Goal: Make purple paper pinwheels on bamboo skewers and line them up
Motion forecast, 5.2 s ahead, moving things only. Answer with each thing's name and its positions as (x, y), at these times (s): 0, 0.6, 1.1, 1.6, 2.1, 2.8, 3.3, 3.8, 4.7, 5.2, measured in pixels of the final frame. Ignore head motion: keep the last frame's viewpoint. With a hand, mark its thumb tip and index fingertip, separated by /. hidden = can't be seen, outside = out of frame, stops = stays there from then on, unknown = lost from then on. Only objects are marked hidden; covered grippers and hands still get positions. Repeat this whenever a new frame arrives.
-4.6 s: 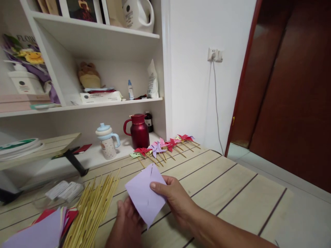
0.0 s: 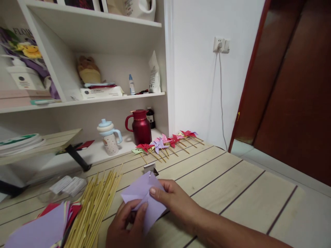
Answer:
purple paper pinwheel sheet: (146, 196) (145, 198) (145, 198) (149, 189) (143, 200) (141, 199) (147, 205) (148, 206) (134, 201) (132, 204)
left hand: (147, 205)/(145, 207) (147, 205)/(146, 209) (147, 204)/(146, 207) (132, 192)/(121, 188) (142, 198)/(141, 194) (142, 198)/(141, 201) (150, 204)/(146, 204) (147, 202)/(146, 203) (132, 198)/(135, 201) (132, 199)/(134, 201)
right hand: (151, 191)/(147, 199) (147, 199)/(145, 198) (148, 196)/(147, 197) (153, 184)/(150, 184) (147, 198)/(145, 196) (148, 191)/(143, 190) (146, 194)/(145, 193) (147, 193)/(146, 194) (153, 181)/(151, 174) (146, 207)/(140, 202)

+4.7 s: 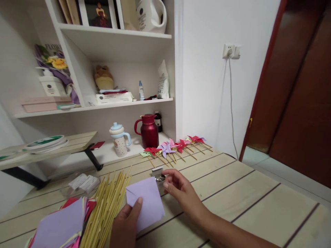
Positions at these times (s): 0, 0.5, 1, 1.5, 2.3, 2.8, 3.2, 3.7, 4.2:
purple paper pinwheel sheet: (145, 202) (143, 204) (144, 202) (147, 201) (150, 201) (150, 201) (152, 202) (151, 201) (153, 203)
right hand: (163, 184)/(161, 177) (156, 208)/(150, 203) (154, 214)/(155, 210) (153, 210)/(158, 210) (154, 209)/(162, 210) (154, 208)/(163, 209) (154, 206)/(164, 208) (154, 208)/(161, 208) (156, 208)/(155, 188)

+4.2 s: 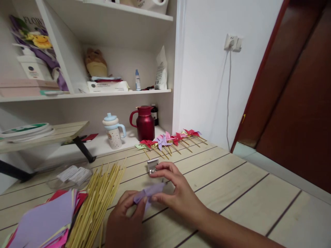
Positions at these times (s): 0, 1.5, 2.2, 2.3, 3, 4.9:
purple paper pinwheel sheet: (148, 194) (150, 193) (148, 194) (148, 195) (140, 195) (139, 193)
left hand: (148, 197)/(148, 199) (151, 194)/(147, 193) (145, 195)/(145, 195) (144, 195)/(145, 194) (138, 192)/(141, 201) (139, 192)/(139, 204)
right hand: (151, 199)/(151, 178) (154, 194)/(153, 186) (151, 195)/(151, 190) (150, 195)/(151, 190) (155, 182)/(155, 182) (148, 204)/(145, 195)

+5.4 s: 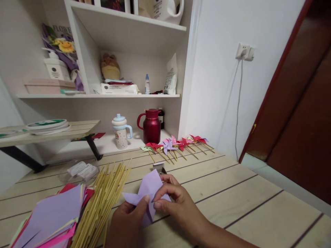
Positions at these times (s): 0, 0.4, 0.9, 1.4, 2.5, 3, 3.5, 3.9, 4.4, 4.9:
purple paper pinwheel sheet: (149, 195) (149, 195) (150, 195) (151, 195) (151, 195) (148, 194) (154, 196) (156, 197) (164, 184) (156, 188)
left hand: (148, 195)/(150, 206) (149, 196)/(150, 206) (153, 197)/(151, 214) (155, 197)/(151, 217) (156, 196)/(153, 211) (149, 194)/(146, 201) (152, 196)/(148, 199) (153, 197)/(150, 202) (121, 182)/(130, 180) (162, 198)/(149, 188)
right hand: (154, 205)/(156, 203) (154, 202)/(158, 203) (156, 200)/(162, 203) (156, 198)/(164, 203) (156, 201)/(163, 203) (158, 196)/(162, 169) (156, 200)/(156, 196) (158, 202)/(156, 198) (168, 182)/(162, 180) (162, 189)/(156, 185)

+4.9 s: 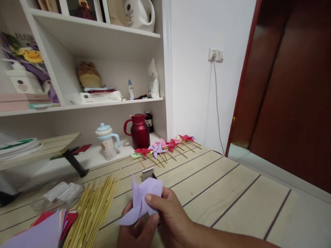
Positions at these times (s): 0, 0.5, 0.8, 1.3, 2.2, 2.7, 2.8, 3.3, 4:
purple paper pinwheel sheet: (144, 199) (141, 198) (139, 200) (139, 200) (137, 202) (141, 201) (141, 201) (140, 201) hidden
left hand: (151, 209)/(138, 200) (147, 200)/(141, 198) (148, 199)/(141, 197) (142, 207)/(140, 202) (141, 211)/(140, 207) (140, 204)/(135, 204) (141, 204)/(135, 203) (141, 203)/(138, 204) unknown
right hand: (147, 200)/(142, 196) (142, 197)/(142, 195) (138, 202)/(140, 199) (141, 200)/(141, 196) (141, 202)/(138, 195) (143, 199)/(139, 198) (144, 199)/(139, 198) (144, 200)/(141, 195) (150, 194)/(148, 184)

